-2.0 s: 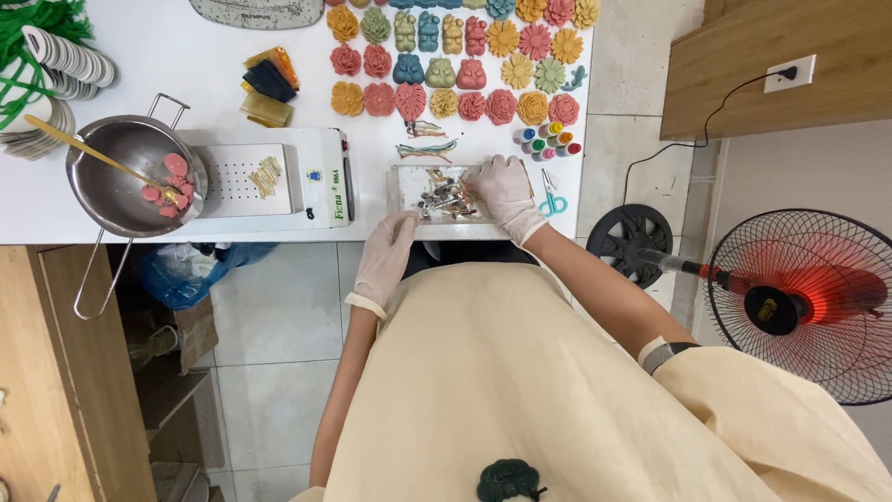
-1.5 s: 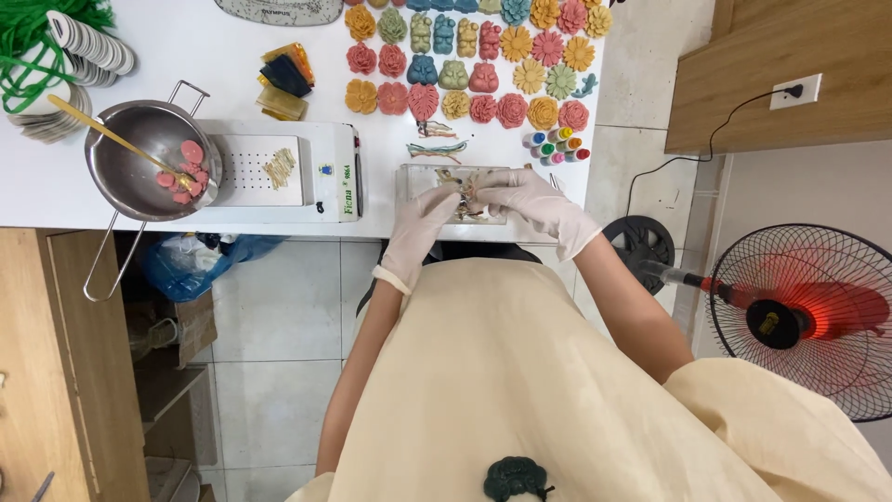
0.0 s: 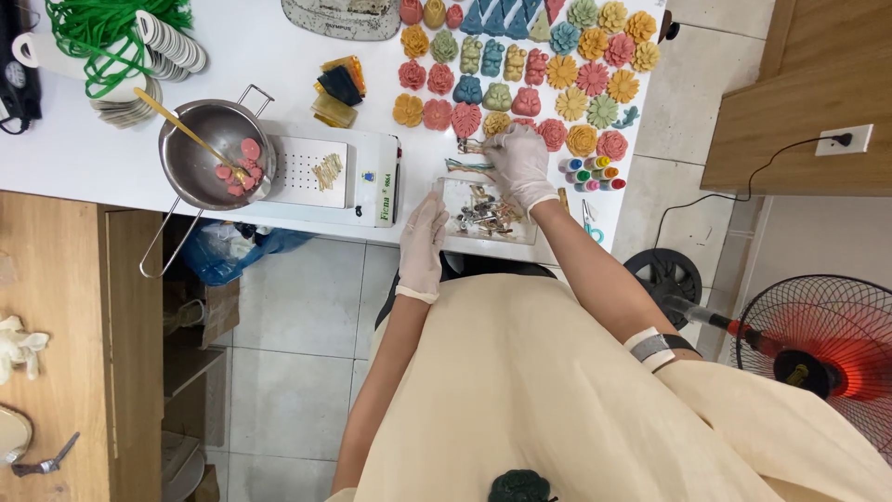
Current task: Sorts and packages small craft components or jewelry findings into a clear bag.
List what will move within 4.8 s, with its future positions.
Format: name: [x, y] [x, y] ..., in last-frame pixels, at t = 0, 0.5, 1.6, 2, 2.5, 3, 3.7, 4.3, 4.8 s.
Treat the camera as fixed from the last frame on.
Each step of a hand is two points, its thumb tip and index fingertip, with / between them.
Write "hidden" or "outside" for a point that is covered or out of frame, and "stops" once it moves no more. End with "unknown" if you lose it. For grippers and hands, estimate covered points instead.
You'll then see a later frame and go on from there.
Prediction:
short beige wick piece: hidden hidden [494, 209] [495, 208] [488, 205] [454, 197] [291, 182] [265, 181] hidden
left hand: [430, 205]/[434, 195] [423, 208]/[428, 197] [491, 220]/[492, 205] [482, 218]/[483, 211] [478, 207]/[483, 201] [444, 207]/[450, 201] [324, 243]/[329, 231] [274, 224]/[278, 216] [343, 217]/[357, 215]
right hand: [487, 152]/[488, 147] [523, 145]/[529, 139] [499, 217]/[495, 215] [508, 213]/[507, 210] [499, 219]/[498, 206] [463, 206]/[459, 199] [304, 184]/[306, 178] [262, 178]/[265, 169] [347, 227]/[334, 216]

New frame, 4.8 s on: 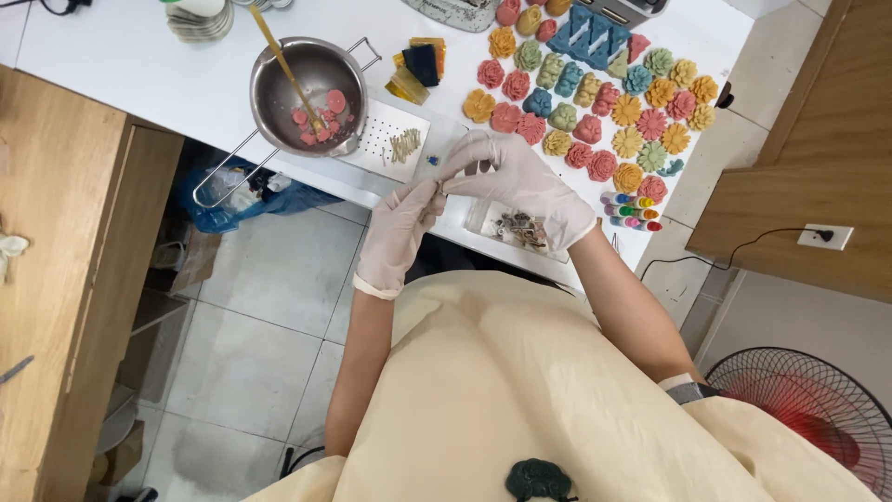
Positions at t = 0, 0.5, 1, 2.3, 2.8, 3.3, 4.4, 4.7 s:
short beige wick piece: [440, 185] [527, 205] [540, 219] [545, 221] [543, 227] [542, 227] [502, 211] [425, 137]
left hand: [426, 184]/[437, 185] [516, 205]/[522, 210] [531, 221]/[532, 225] [543, 228]/[542, 218] [539, 229]/[537, 229] [535, 230]/[531, 228] [486, 221]/[492, 222] [385, 197]/[370, 178]
right hand: [452, 190]/[441, 177] [534, 206]/[530, 204] [551, 228]/[551, 225] [547, 225]/[546, 231] [548, 230]/[545, 235] [550, 233]/[550, 237] [511, 209]/[510, 204] [438, 142]/[438, 138]

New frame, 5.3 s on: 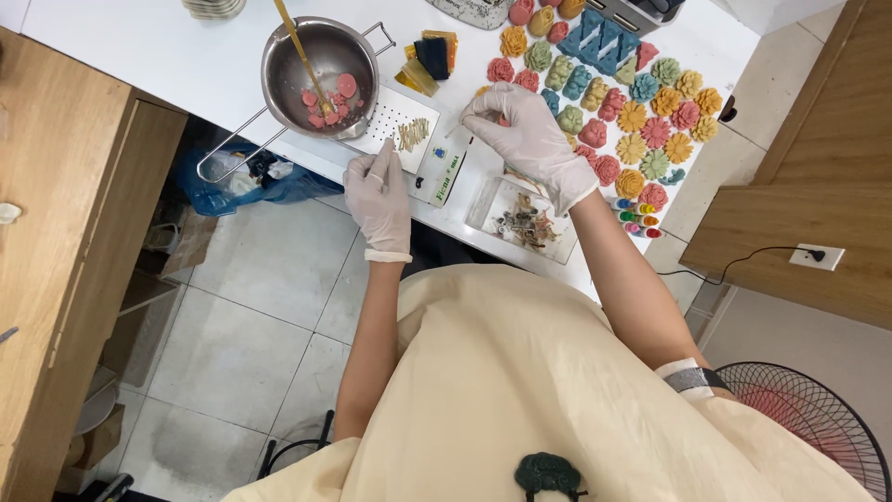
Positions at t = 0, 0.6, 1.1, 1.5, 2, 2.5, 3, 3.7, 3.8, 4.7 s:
short beige wick piece: [459, 123] [420, 121] [392, 129] hidden hidden hidden hidden hidden hidden hidden
left hand: [396, 159]/[389, 140] [401, 159]/[387, 134] [387, 159]/[381, 131] [400, 164]/[394, 137] [407, 164]/[399, 134] [434, 184]/[425, 156] [491, 210]/[492, 187] [545, 239]/[546, 230] [539, 232]/[541, 227] [521, 218]/[523, 231]
right hand: [468, 124]/[468, 119] [433, 117]/[431, 114] [394, 132]/[397, 121] [411, 109]/[404, 94] [556, 131]/[553, 114] [526, 235]/[537, 231] [539, 231]/[542, 230] [557, 221]/[552, 214] [557, 220]/[551, 210] [551, 234]/[548, 229]

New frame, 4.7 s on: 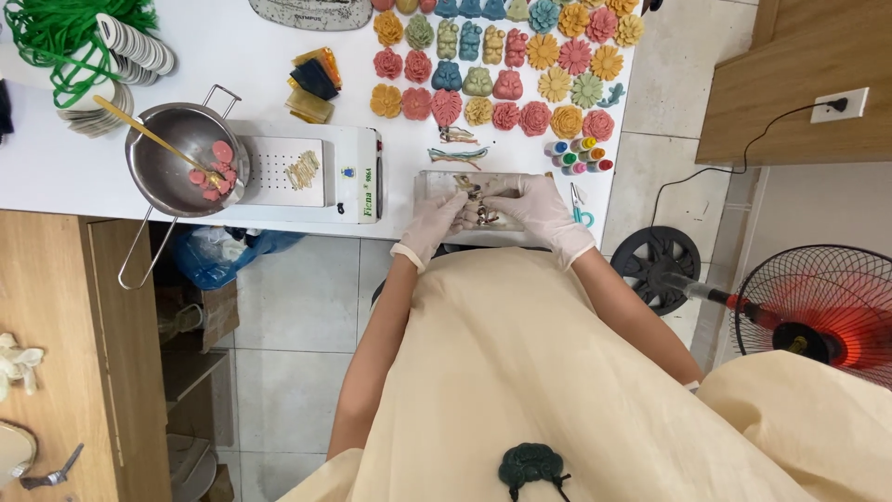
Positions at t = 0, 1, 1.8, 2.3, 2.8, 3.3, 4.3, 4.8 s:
wax-coated wick with metal tab: [475, 199] [488, 204] [489, 203] [491, 185] [451, 132] [456, 131] hidden hidden
left hand: [463, 195]/[472, 206] [484, 208]/[482, 199] [480, 209]/[480, 205] [445, 186]/[444, 182] [445, 196]/[445, 191] [437, 196]/[439, 191] [433, 199]/[435, 188] [472, 208]/[469, 193]
right hand: [491, 204]/[489, 198] [491, 206]/[493, 192] [501, 209]/[497, 199] [501, 192]/[503, 186] [462, 138]/[466, 130] [471, 129]/[476, 122] [490, 204]/[496, 192] [484, 206]/[488, 197]

